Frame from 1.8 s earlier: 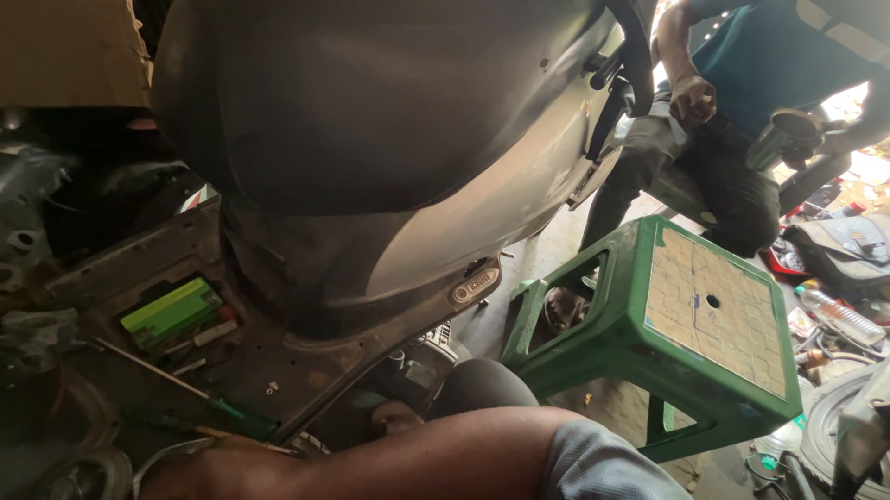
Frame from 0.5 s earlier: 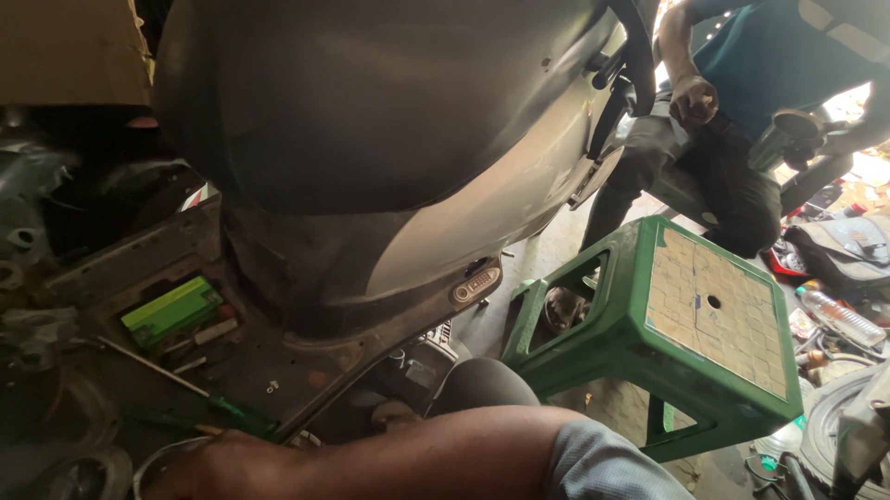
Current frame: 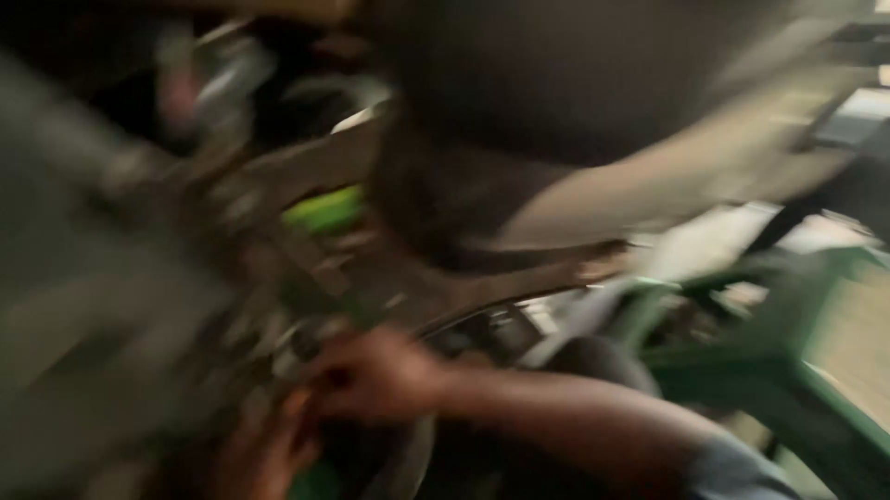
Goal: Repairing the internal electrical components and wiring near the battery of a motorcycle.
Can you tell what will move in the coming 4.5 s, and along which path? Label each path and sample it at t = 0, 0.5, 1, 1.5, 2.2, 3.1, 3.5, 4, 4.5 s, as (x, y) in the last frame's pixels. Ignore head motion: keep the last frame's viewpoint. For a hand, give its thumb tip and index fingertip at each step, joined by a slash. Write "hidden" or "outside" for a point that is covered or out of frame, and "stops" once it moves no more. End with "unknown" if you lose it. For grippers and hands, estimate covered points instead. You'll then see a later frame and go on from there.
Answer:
green-handled pliers: (309, 479) (317, 454) (333, 455) (334, 458) (337, 476) (337, 448) (318, 389) (346, 353) (341, 423)
small metal bolt: hidden (328, 372) (330, 372) (336, 377) (337, 392) (381, 271) (407, 185) hidden hidden
left hand: (310, 371)/(318, 384) (315, 377)/(338, 381) (323, 381)/(341, 379) (324, 387)/(347, 382) (319, 400)/(349, 397) (342, 383)/(342, 379) (329, 318)/(340, 321) (345, 271)/(352, 270) (363, 354)/(372, 356)
right hand: (317, 406)/(309, 379) (336, 384)/(330, 369) (341, 378)/(332, 364) (348, 373)/(339, 370) (351, 390)/(340, 384) (397, 278)/(387, 268) (420, 189)/(408, 182) (388, 264)/(384, 248) (385, 359)/(378, 349)

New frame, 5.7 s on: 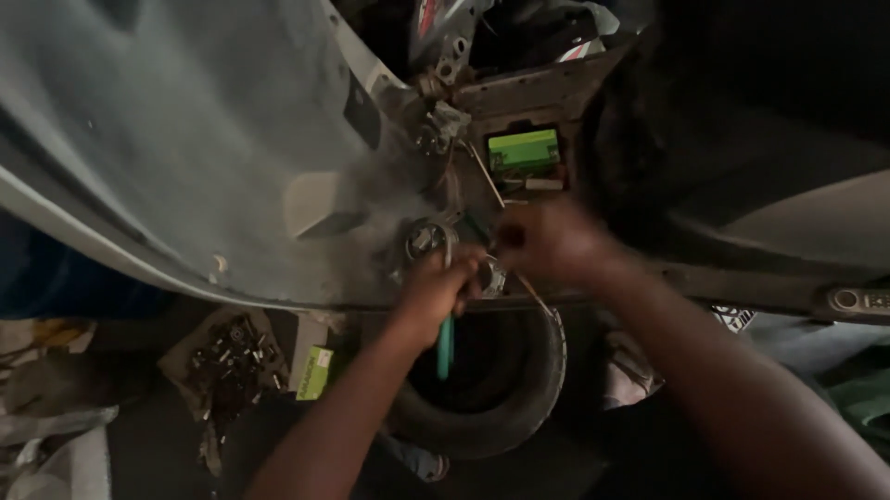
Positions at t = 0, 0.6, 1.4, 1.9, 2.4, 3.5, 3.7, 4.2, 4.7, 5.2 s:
green-handled pliers: (446, 322) (437, 264) (428, 207) (417, 216) (412, 214) (403, 250) stops
left hand: (472, 256)/(481, 252) (482, 178)/(490, 142) (498, 158)/(471, 156) (477, 177)/(483, 158) (470, 185)/(469, 155) (481, 213)/(487, 175) (486, 212)/(488, 172) (490, 215)/(485, 175) (492, 217)/(486, 176) (483, 220)/(483, 179)
right hand: (499, 265)/(497, 236) (565, 170)/(573, 153) (555, 163)/(561, 147) (547, 170)/(551, 157) (546, 177)/(551, 156) (499, 171)/(507, 158) (503, 170)/(509, 159) (504, 186)/(506, 170) (495, 198)/(498, 181) (493, 196)/(494, 191)

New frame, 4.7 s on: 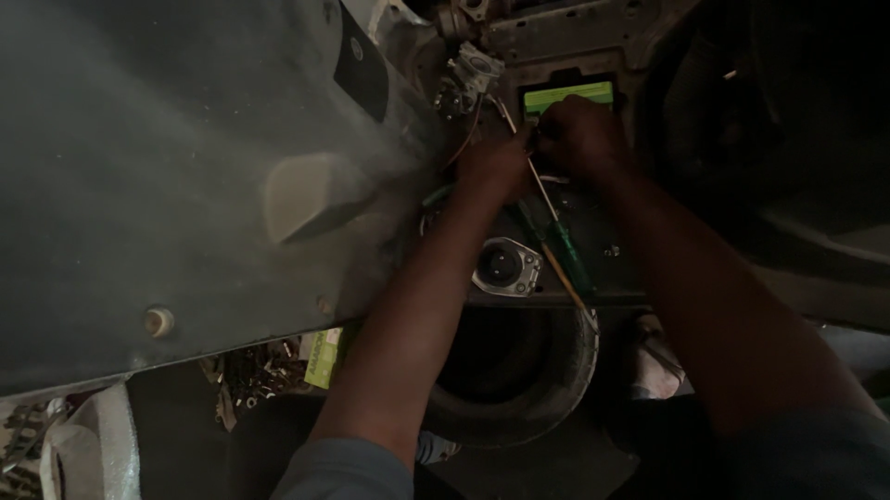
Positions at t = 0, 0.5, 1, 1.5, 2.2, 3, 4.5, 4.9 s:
left hand: (532, 169)/(530, 120) (522, 172)/(526, 124) (527, 162)/(525, 134) (512, 143)/(513, 115) (513, 116)/(512, 102) (512, 129)/(508, 118) (511, 114)/(505, 108) (513, 117)/(502, 112)
right hand: (538, 147)/(544, 127) (535, 144)/(538, 138) (535, 146)/(545, 132) (566, 121)/(576, 109) (538, 144)/(544, 129) (530, 146)/(524, 133) (533, 143)/(549, 135) (537, 140)/(546, 133)

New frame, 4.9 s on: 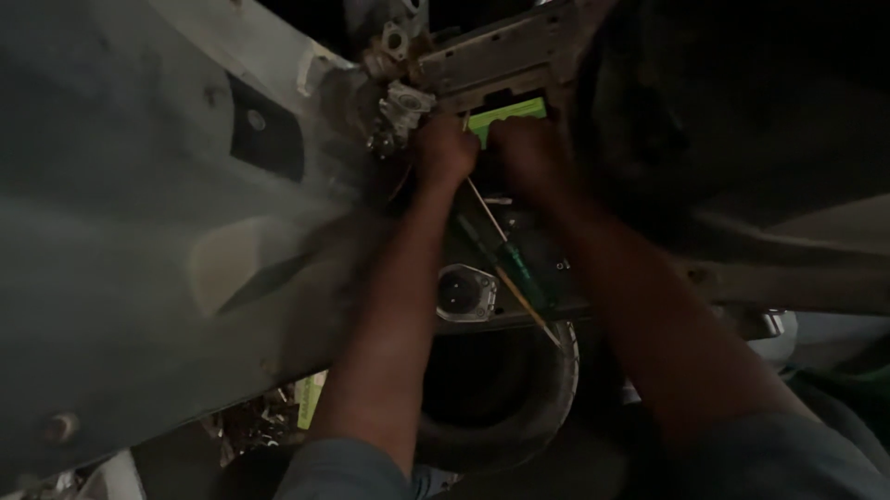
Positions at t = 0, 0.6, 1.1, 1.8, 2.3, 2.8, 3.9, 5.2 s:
green-handled pliers: hidden hidden hidden (438, 200) (451, 194) (452, 190) (460, 181) (460, 187)
screwdriver with yellow shaft and green handle: (505, 279) (505, 279) (505, 279) (505, 279) (505, 279) (499, 251) (589, 210) (571, 211)
left hand: (469, 135)/(458, 131) (471, 135)/(462, 135) (468, 133)/(453, 119) (477, 139)/(466, 143) (494, 144)/(486, 126) (489, 134)/(486, 138) (497, 139)/(488, 121) (496, 142)/(487, 134)
right hand: (493, 155)/(501, 147) (492, 158)/(501, 142) (489, 159)/(504, 143) (499, 145)/(508, 130) (529, 209)/(529, 191) (494, 262)/(500, 247) (599, 202)/(614, 191) (600, 247)/(593, 216)

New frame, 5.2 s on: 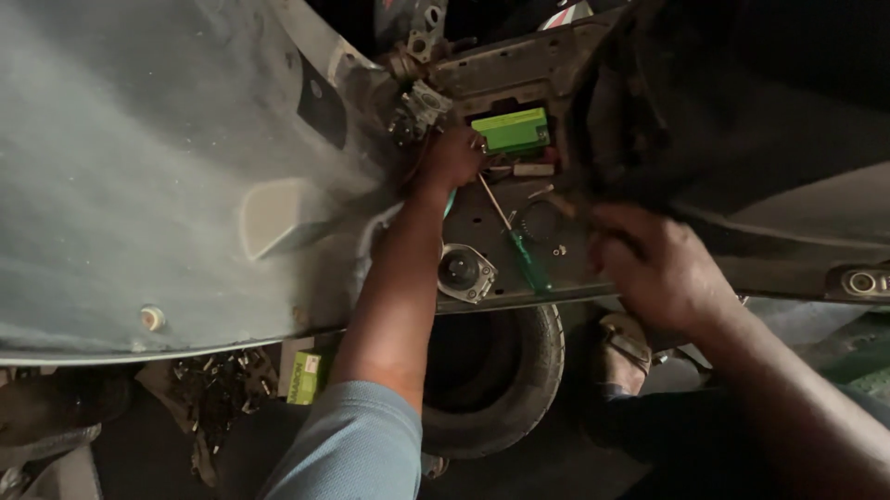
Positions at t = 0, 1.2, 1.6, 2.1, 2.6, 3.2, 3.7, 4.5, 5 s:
screwdriver with yellow shaft and green handle: (581, 212) (515, 222) (506, 217) (510, 218) (505, 212) (515, 210) (515, 207) (517, 205) (522, 202)
left hand: (486, 156)/(478, 148) (470, 149)/(471, 136) (468, 149)/(471, 136) (472, 149)/(473, 136) (472, 148)/(474, 135) (474, 141)/(475, 132) stops
right hand: (601, 249)/(591, 221) (520, 262)/(529, 240) (506, 240)/(522, 230) (507, 241)/(530, 226) (497, 237)/(533, 225) (507, 227)/(532, 223) (503, 234)/(536, 216) (513, 232)/(534, 222) (518, 227)/(535, 217)

